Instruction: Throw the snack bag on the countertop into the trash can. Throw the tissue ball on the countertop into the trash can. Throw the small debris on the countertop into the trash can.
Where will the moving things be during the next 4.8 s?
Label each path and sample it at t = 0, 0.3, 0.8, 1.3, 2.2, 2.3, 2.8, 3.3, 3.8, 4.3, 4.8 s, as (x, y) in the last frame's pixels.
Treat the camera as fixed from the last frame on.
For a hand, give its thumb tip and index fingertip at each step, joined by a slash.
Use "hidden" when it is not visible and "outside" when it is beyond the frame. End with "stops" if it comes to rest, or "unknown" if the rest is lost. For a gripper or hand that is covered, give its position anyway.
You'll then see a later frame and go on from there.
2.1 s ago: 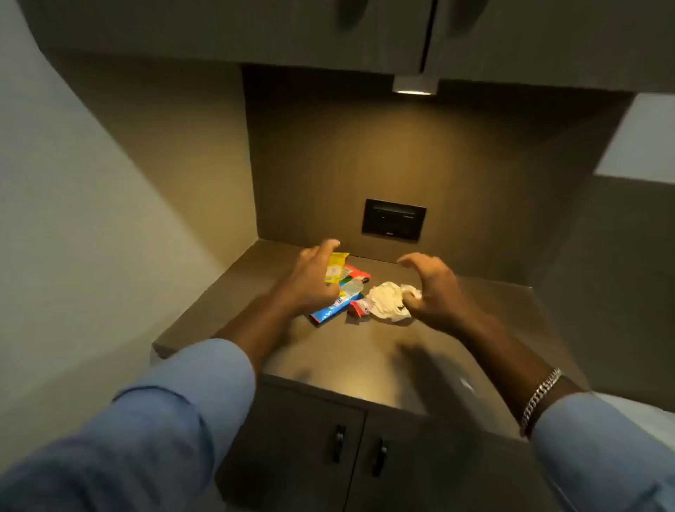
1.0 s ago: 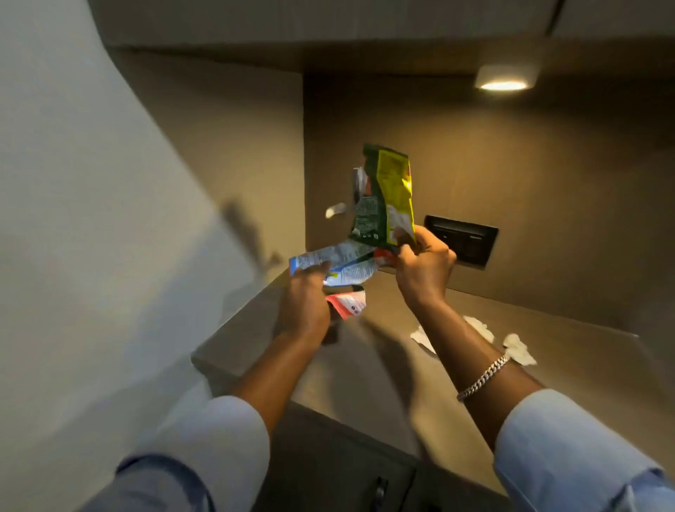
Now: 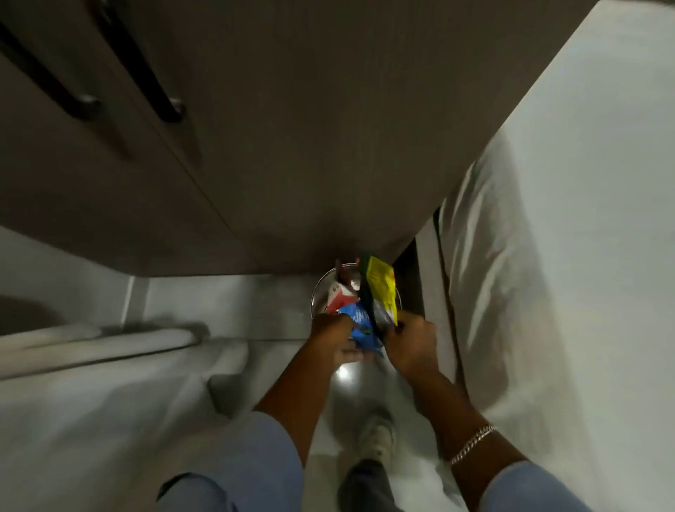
yellow and green snack bag: (380, 290) (365, 298) (345, 328) stops
blue and red snack wrappers: (351, 314) (347, 320) (322, 333) stops
crumpled white tissue ball: outside outside outside outside hidden hidden (372, 237) (365, 324) hidden hidden hidden
small white tissue scrap: outside outside outside outside hidden hidden (399, 245) (376, 312) hidden hidden hidden
left hand: (356, 332)/(358, 322) (342, 302)/(360, 317) (335, 186)/(341, 159) unknown
right hand: (386, 324)/(388, 333) (379, 329)/(383, 324) (445, 205)/(420, 172) unknown

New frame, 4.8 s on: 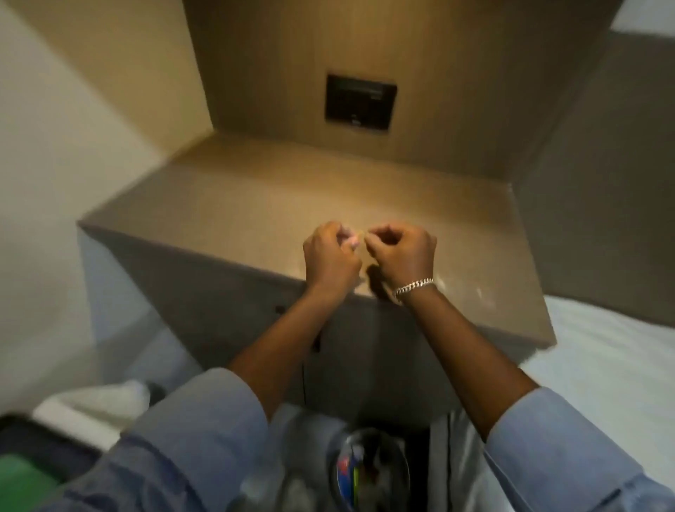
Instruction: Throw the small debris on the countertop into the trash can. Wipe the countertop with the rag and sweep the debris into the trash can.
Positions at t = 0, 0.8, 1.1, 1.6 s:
green rag: (21, 483) (21, 483) (21, 483) (35, 489)
left hand: (351, 238)/(352, 240) (322, 485)/(325, 469) outside/(130, 509) outside
right hand: (368, 238)/(369, 237) (382, 472)/(379, 469) (168, 493)/(165, 489) (21, 494)/(27, 445)

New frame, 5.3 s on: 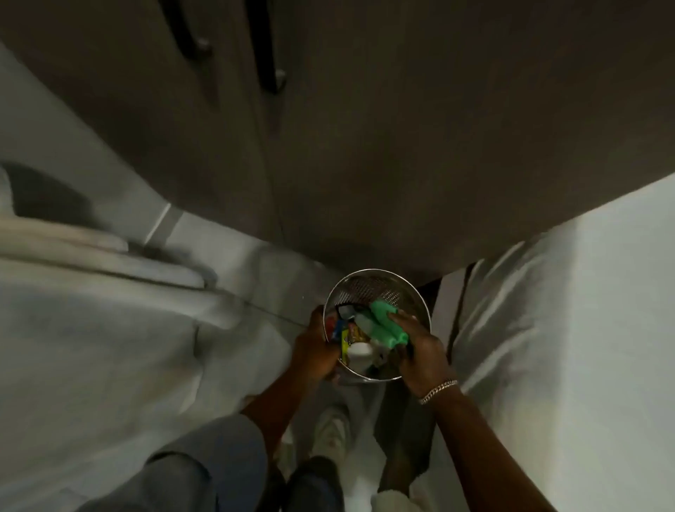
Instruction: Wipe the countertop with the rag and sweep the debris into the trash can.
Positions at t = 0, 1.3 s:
green rag: (383, 324) outside
perforated metal trash can: (377, 324) outside
left hand: (345, 334)/(328, 304) outside

